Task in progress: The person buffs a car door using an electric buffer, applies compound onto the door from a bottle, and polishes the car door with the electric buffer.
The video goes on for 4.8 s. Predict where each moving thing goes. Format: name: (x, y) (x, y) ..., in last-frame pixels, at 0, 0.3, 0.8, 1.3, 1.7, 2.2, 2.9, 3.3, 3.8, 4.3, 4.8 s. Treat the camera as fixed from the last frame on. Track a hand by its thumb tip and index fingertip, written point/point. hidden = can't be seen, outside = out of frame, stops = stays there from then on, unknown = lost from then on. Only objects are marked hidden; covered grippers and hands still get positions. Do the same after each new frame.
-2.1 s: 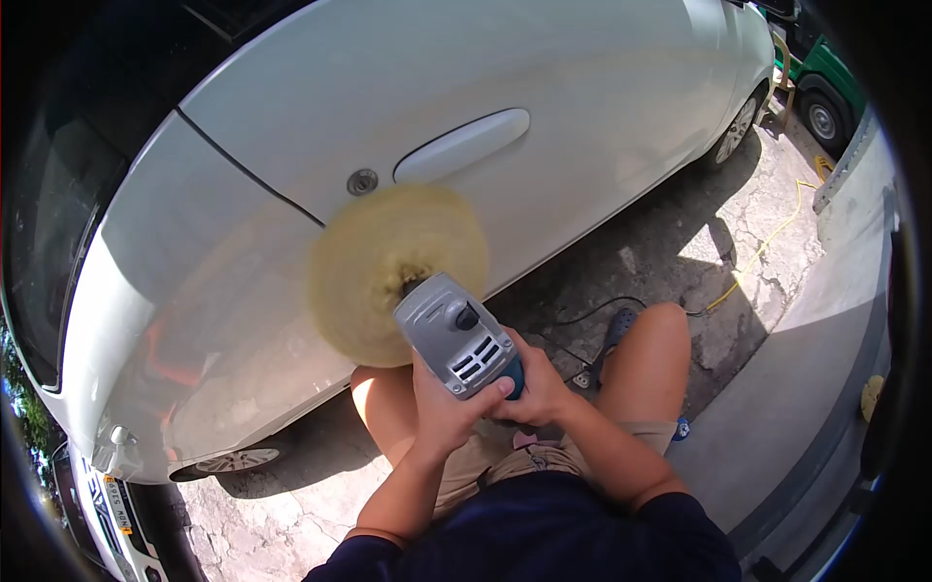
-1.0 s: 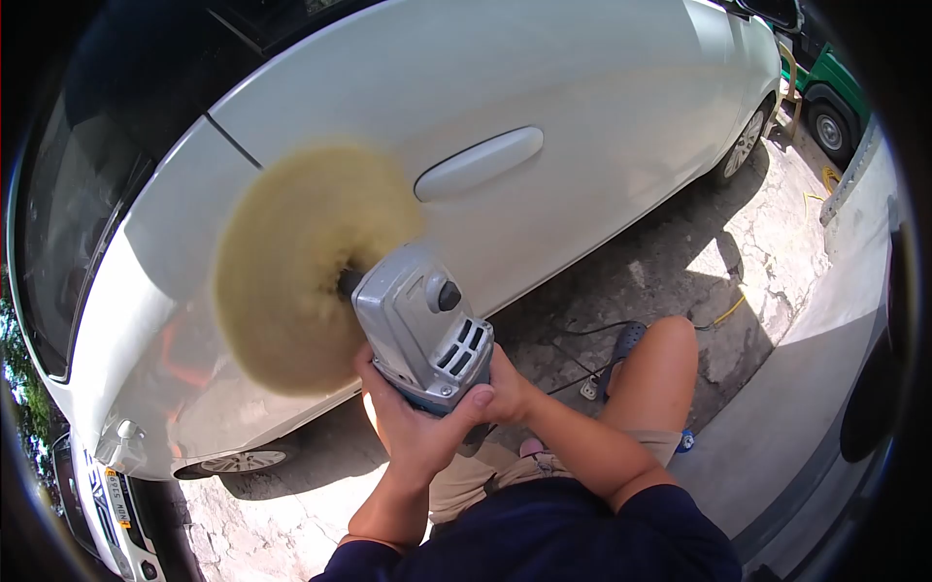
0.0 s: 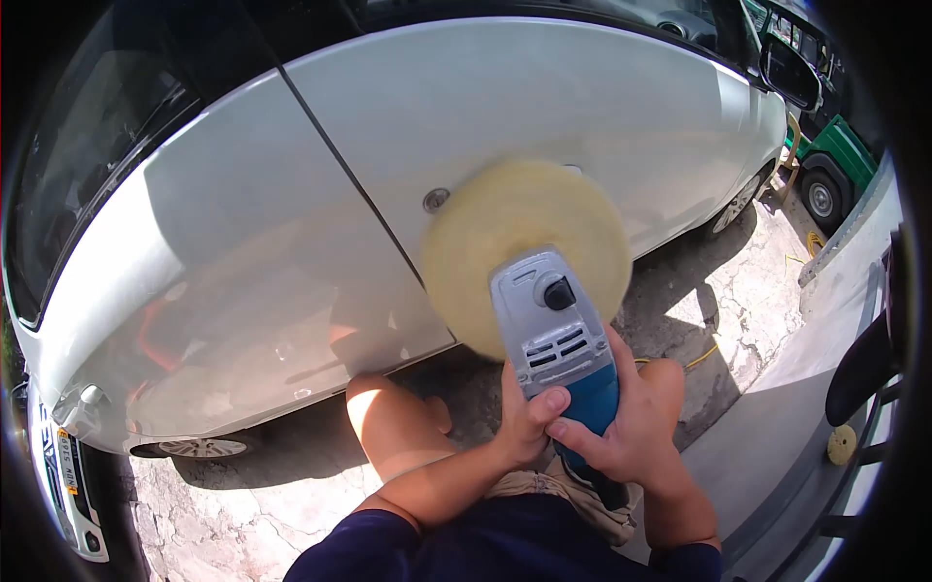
electric buffer with yellow pad: (539, 288) (463, 340) (476, 345) (504, 334) (509, 361) (521, 360) (524, 313) (523, 347) (534, 354) (561, 294) (572, 295)
left hand: (557, 391)/(574, 330) (520, 418)/(491, 362) (533, 410)/(487, 362) (541, 399)/(511, 349) (537, 408)/(518, 374) (548, 405)/(531, 370) (561, 385)/(529, 333) (553, 399)/(529, 358) (560, 401)/(540, 369) (593, 364)/(555, 318) (595, 363)/(559, 318)
right hand: (548, 433)/(600, 326) (508, 453)/(519, 352) (511, 431)/(516, 358) (518, 414)/(531, 350) (519, 423)/(528, 376) (527, 419)/(540, 372) (525, 390)/(544, 336) (527, 407)/(546, 358) (536, 410)/(555, 367) (551, 369)/(579, 319) (558, 364)/(576, 328)

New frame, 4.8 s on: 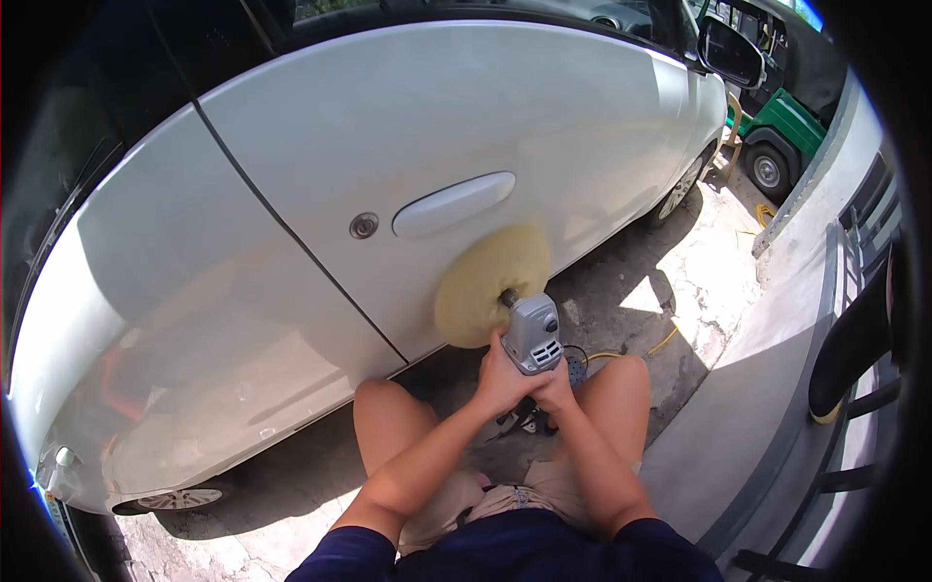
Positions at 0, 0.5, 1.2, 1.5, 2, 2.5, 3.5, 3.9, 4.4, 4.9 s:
electric buffer with yellow pad: (518, 308) (510, 339) (517, 341) (538, 291) (539, 292) (527, 322) (463, 379) (513, 346) (462, 385) (518, 346)
left hand: (550, 375)/(507, 333) (543, 387)/(507, 358) (546, 389)/(513, 362) (572, 355)/(528, 315) (573, 353)/(530, 313) (561, 368)/(524, 339) (491, 417)/(454, 389) (531, 391)/(501, 360) (487, 420)/(449, 396) (532, 394)/(499, 367)
right hand: (513, 380)/(526, 341) (513, 397)/(522, 362) (518, 398)/(529, 363) (531, 359)/(555, 322) (536, 354)/(556, 320) (527, 374)/(538, 343) (473, 429)/(479, 400) (512, 386)/(519, 371) (471, 430)/(476, 408) (524, 388)/(522, 383)

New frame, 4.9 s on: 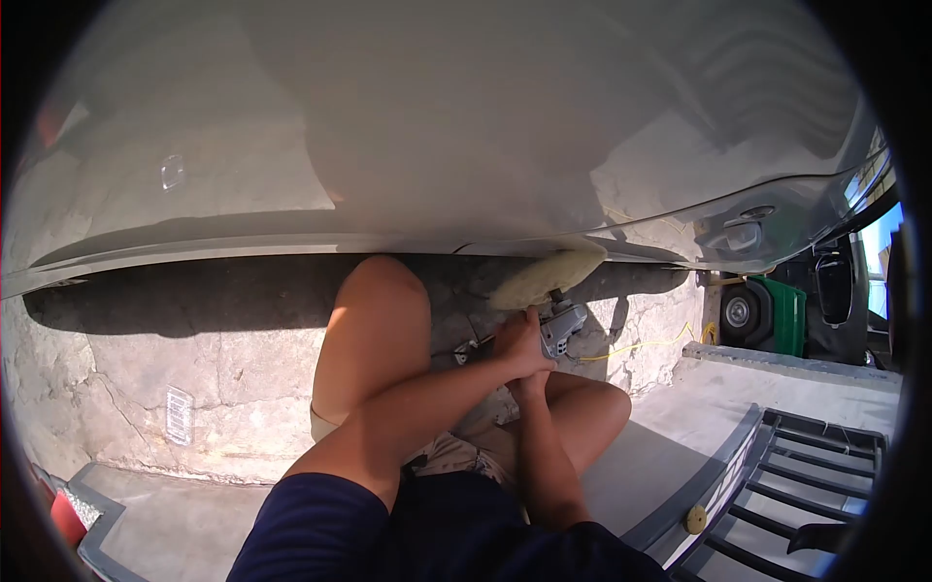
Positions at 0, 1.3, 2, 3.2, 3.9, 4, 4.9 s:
electric buffer with yellow pad: (556, 307) (586, 317) (596, 326) (590, 325) (644, 316) (622, 325) (582, 331)
left hand: (550, 367)/(531, 316) (573, 392)/(561, 322) (577, 407)/(576, 324) (588, 411)/(575, 331) (640, 398)/(627, 329) (626, 408)/(609, 334) (607, 415)/(583, 340)
right hand: (528, 345)/(524, 336) (537, 361)/(558, 343) (546, 378)/(584, 359) (549, 380)/(597, 351) (609, 381)/(620, 382) (597, 388)/(610, 388) (572, 392)/(617, 349)

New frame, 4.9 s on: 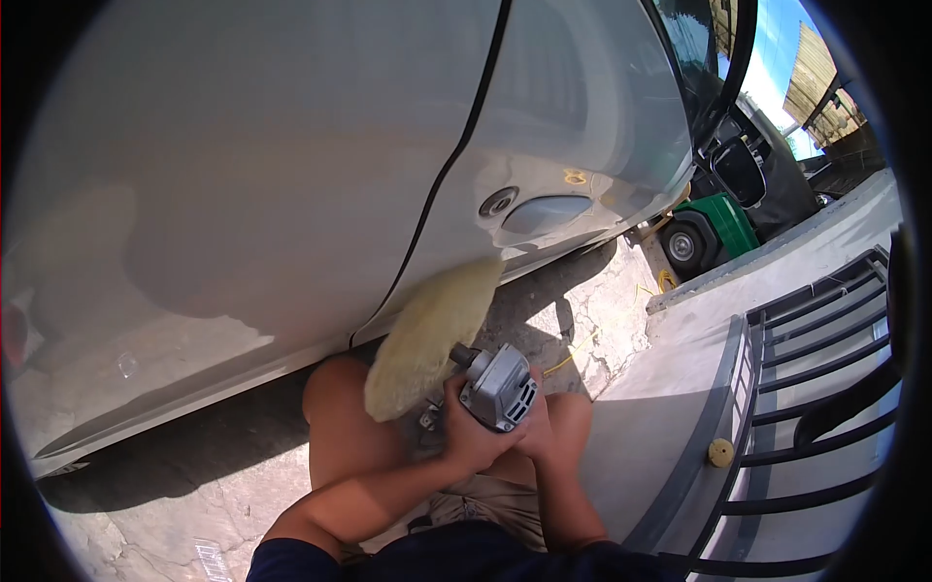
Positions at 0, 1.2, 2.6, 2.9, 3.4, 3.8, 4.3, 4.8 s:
electric buffer with yellow pad: (469, 364) (497, 327) (439, 360) (412, 376) (404, 381) (410, 379) (392, 390) (416, 374)
left hand: (527, 423)/(472, 371) (522, 381)/(486, 344) (466, 413)/(426, 376) (440, 431)/(401, 391) (431, 436)/(392, 397) (435, 433)/(397, 398) (421, 441)/(382, 404) (434, 432)/(403, 391)
right hand: (485, 417)/(515, 362) (488, 374)/(488, 362) (438, 406)/(439, 392) (414, 422)/(416, 404) (406, 427)/(408, 410) (413, 425)/(418, 408) (401, 439)/(409, 412) (416, 422)/(429, 396)

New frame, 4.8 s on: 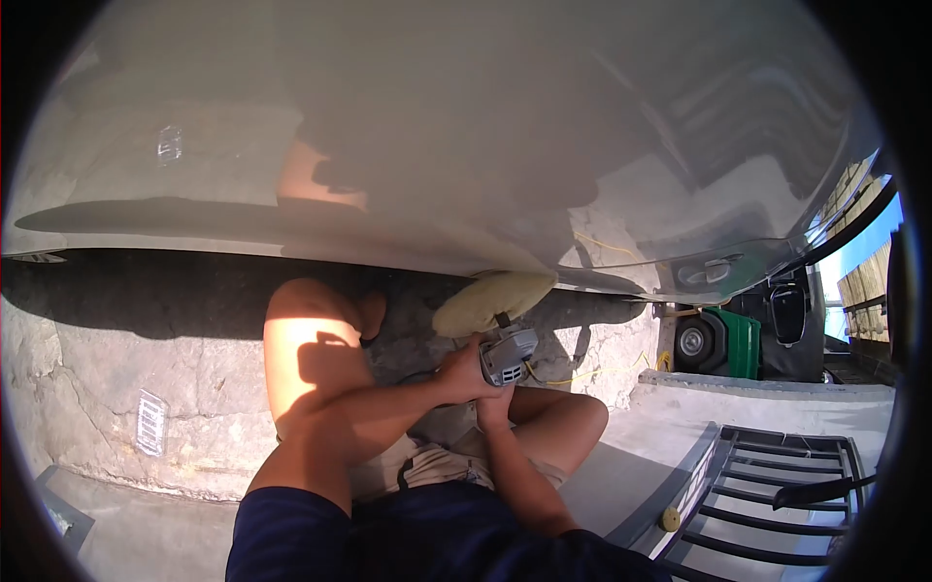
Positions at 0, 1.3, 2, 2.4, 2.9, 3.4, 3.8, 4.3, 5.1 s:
electric buffer with yellow pad: (502, 330) (606, 333) (571, 331) (561, 331) (544, 330) (525, 330) (506, 329) (486, 332) (477, 341)
left hand: (503, 391)/(486, 340) (583, 418)/(593, 336) (550, 407)/(559, 334) (543, 405)/(550, 335) (534, 400)/(537, 333) (523, 397)/(519, 332) (505, 394)/(498, 334) (487, 396)/(481, 340) (480, 405)/(474, 355)
right hand: (475, 374)/(494, 355) (549, 386)/(574, 357) (521, 389)/(545, 354) (515, 387)/(537, 352) (499, 382)/(524, 353) (493, 378)/(512, 354) (480, 387)/(506, 348) (468, 388)/(491, 352) (463, 402)/(489, 365)

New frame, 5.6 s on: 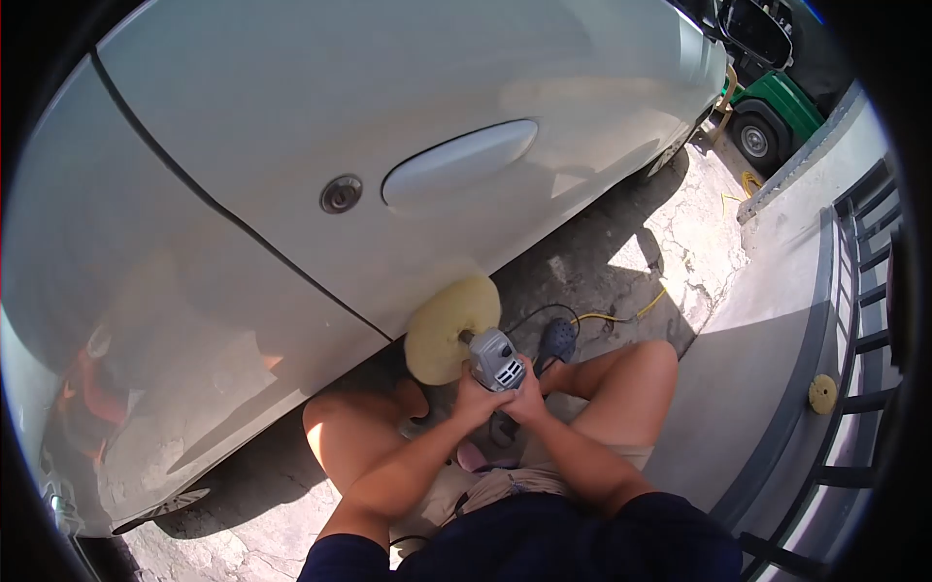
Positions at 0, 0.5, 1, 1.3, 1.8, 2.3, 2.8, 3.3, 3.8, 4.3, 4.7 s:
electric buffer with yellow pad: (475, 343) (455, 338) (517, 271) (552, 247) (404, 360) (375, 383) (368, 415) (593, 279) (469, 333) (585, 241) (492, 301)
left hand: (514, 393)/(482, 359) (514, 385)/(464, 347) (564, 351)/(513, 300) (597, 333)/(542, 275) (501, 429)/(443, 367) (501, 456)/(426, 395) (496, 486)/(428, 420) (670, 375)/(596, 303) (559, 432)/(499, 361) (649, 321)/(575, 270) (575, 403)/(503, 338)
right hand: (487, 400)/(510, 357) (477, 390)/(500, 342) (515, 342)/(557, 304) (542, 324)/(584, 289) (452, 435)/(483, 360) (458, 473)/(448, 373) (467, 514)/(459, 391) (631, 417)/(632, 324) (526, 461)/(540, 344) (615, 350)/(592, 297) (536, 441)/(534, 340)

